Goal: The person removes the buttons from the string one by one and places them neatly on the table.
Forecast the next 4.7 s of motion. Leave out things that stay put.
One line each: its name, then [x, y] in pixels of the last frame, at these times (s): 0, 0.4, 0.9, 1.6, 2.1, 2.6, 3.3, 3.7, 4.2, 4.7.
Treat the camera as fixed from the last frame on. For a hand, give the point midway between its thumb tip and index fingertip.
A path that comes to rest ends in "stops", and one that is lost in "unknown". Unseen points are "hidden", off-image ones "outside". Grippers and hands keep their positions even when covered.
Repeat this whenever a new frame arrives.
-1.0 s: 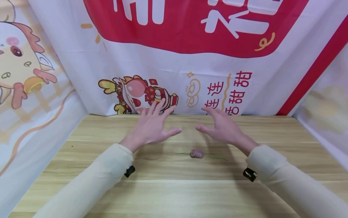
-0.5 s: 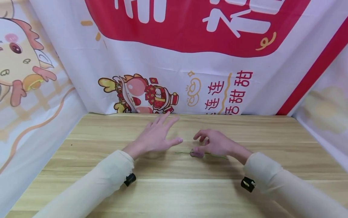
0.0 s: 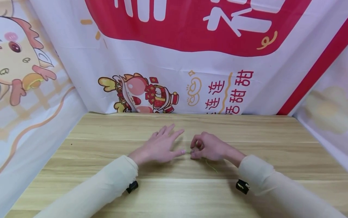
green string with purple buttons: [196, 152] [196, 152] [197, 150] [198, 146] [198, 146] [199, 139] [199, 131] stops
right hand: [189, 152] [190, 154] [191, 152] [191, 146] [191, 146] [191, 139] [192, 130] stops

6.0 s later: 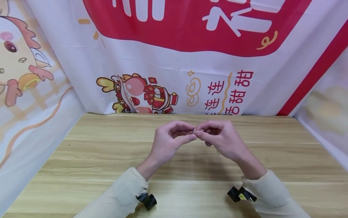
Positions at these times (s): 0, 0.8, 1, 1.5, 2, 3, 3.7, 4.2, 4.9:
green string with purple buttons: [202, 131] [204, 131] [205, 129] [214, 127] [220, 126] [221, 124] [222, 124] [221, 126] [218, 127]
purple button: [194, 131] [192, 129] [191, 128] [180, 119] [171, 113] [169, 124] [160, 140] [160, 149] [159, 154]
left hand: [191, 131] [190, 129] [189, 128] [178, 120] [168, 113] [167, 124] [159, 140] [158, 148] [159, 155]
right hand: [193, 133] [194, 133] [196, 132] [203, 128] [207, 127] [211, 125] [211, 125] [209, 127] [207, 130]

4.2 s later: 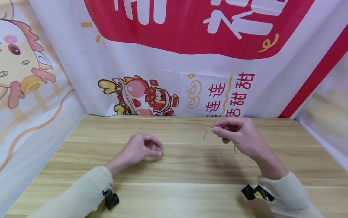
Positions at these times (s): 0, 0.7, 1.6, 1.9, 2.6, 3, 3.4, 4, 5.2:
green string with purple buttons: [222, 128] [219, 130] [217, 130] [216, 131] [213, 133] stops
purple button: [160, 151] [160, 156] stops
left hand: [159, 150] [160, 157] [162, 149] [165, 138] [177, 127] [191, 128] [199, 132] [204, 137] [204, 137]
right hand: [210, 129] [208, 132] [207, 133] [206, 132] [208, 131] [205, 131] [205, 131] [209, 134] [205, 135]

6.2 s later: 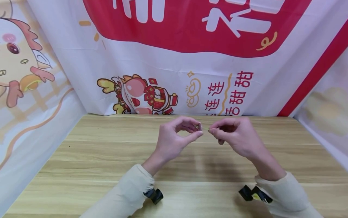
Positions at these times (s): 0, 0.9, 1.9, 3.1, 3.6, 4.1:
green string with purple buttons: [215, 130] [217, 127] [221, 125] [222, 126] stops
purple button: [201, 127] [194, 122] [189, 120] [180, 128] [179, 131] [179, 133]
left hand: [198, 129] [191, 123] [188, 121] [178, 128] [177, 131] [177, 132]
right hand: [207, 131] [210, 128] [215, 125] stops

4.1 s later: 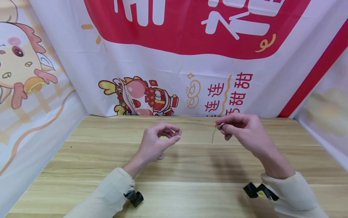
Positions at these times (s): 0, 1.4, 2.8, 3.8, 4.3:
green string with purple buttons: [222, 128] [218, 132] [219, 131] [217, 132] [216, 134]
purple button: [178, 133] [177, 143] [171, 156] stops
left hand: [177, 133] [177, 143] [171, 158] [188, 134] [206, 128]

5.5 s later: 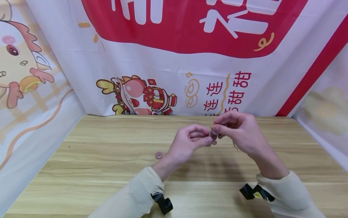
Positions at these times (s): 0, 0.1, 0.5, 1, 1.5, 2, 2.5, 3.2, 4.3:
green string with purple buttons: [215, 134] [215, 134] [214, 133] [214, 131] [213, 132] [215, 132] [218, 131] [224, 128] [223, 128]
purple button: hidden hidden [211, 133] [209, 130] [207, 128] [201, 121] [195, 117] [185, 112] [188, 125]
left hand: [208, 136] [208, 136] [208, 136] [206, 132] [205, 129] [198, 122] [192, 118] [181, 113] [186, 125]
right hand: [210, 125] [210, 125] [210, 124] [208, 126] [207, 128] [209, 127] [212, 125] [217, 122] [218, 122]

